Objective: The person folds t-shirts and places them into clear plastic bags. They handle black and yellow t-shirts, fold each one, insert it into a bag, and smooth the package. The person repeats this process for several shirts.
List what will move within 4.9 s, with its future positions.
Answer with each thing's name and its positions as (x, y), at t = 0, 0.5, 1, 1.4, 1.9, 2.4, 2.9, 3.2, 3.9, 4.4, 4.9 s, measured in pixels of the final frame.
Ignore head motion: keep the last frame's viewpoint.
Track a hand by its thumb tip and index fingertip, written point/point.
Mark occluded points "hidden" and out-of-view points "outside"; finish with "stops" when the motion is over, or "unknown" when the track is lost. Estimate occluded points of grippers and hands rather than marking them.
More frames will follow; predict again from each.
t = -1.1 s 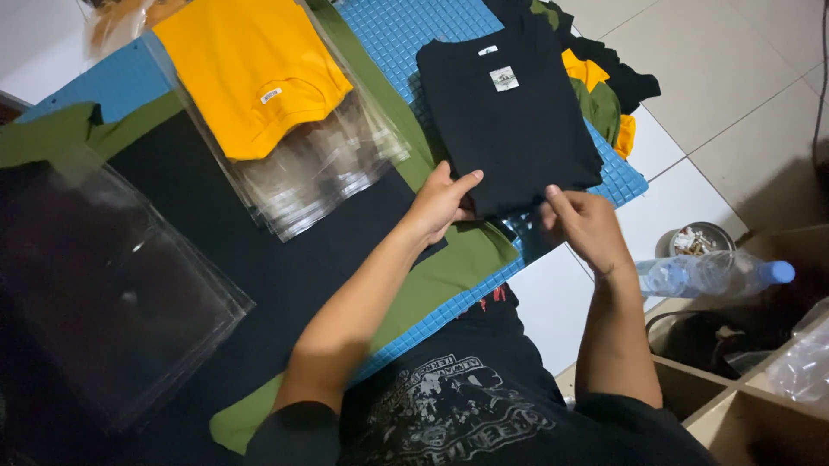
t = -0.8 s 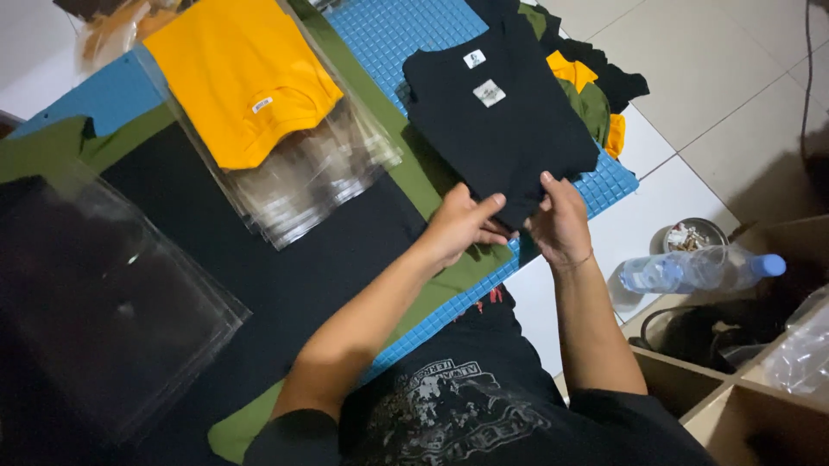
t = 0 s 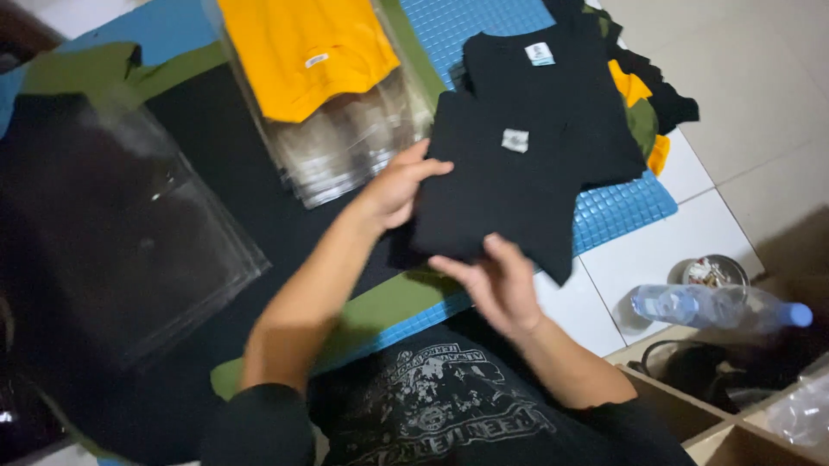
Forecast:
folded black t-shirt: (495, 188) (427, 224) (424, 219) (416, 234) (297, 286) (227, 247) (226, 251) (233, 253) (217, 239) (233, 232) (224, 218)
left hand: (455, 167)/(443, 140) (354, 245)/(353, 212) (393, 308)/(367, 251) (351, 294)/(354, 264) (231, 282)/(225, 240) (155, 191)/(186, 169) (150, 266)/(139, 273) (229, 318)/(205, 325) (270, 327)/(277, 288) (188, 328)/(170, 316) (166, 324)/(155, 330)
right hand: (487, 237)/(474, 205) (368, 315)/(352, 324) (458, 174)/(471, 152) (461, 201)/(462, 189) (340, 319)/(355, 316) (263, 306)/(263, 314) (286, 244)/(306, 218) (300, 243)/(317, 214) (272, 301)/(251, 247) (306, 264)/(279, 247) (287, 249)/(278, 238)

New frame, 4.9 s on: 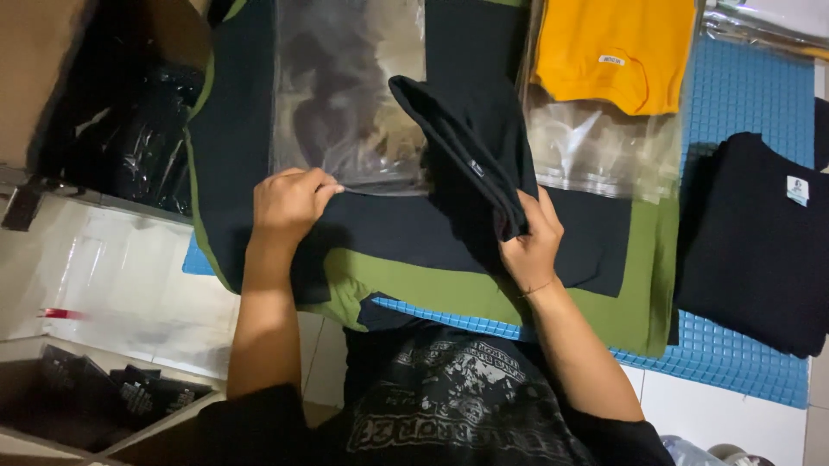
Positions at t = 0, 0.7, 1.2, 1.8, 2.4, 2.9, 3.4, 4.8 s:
folded black t-shirt: (475, 145) (494, 138) (561, 148) (459, 261) (488, 202) (460, 180) (459, 233) (409, 102)
clear plastic bag: (350, 88) (382, 67) (421, 71) (428, 101) (431, 105) (460, 162) (454, 186) (439, 137)
left hand: (338, 190)/(326, 188) (329, 133)/(321, 118) (389, 154)/(389, 119) (418, 167)/(424, 156) (445, 196)/(450, 190) (503, 260)/(507, 251) (368, 208)/(398, 190) (242, 187)/(257, 136)
right hand: (499, 205)/(501, 192) (515, 203)/(515, 194) (566, 231)/(574, 226) (530, 316)/(523, 289) (519, 270)/(517, 245) (500, 260)/(504, 240) (504, 298)/(518, 269) (442, 160)/(445, 118)

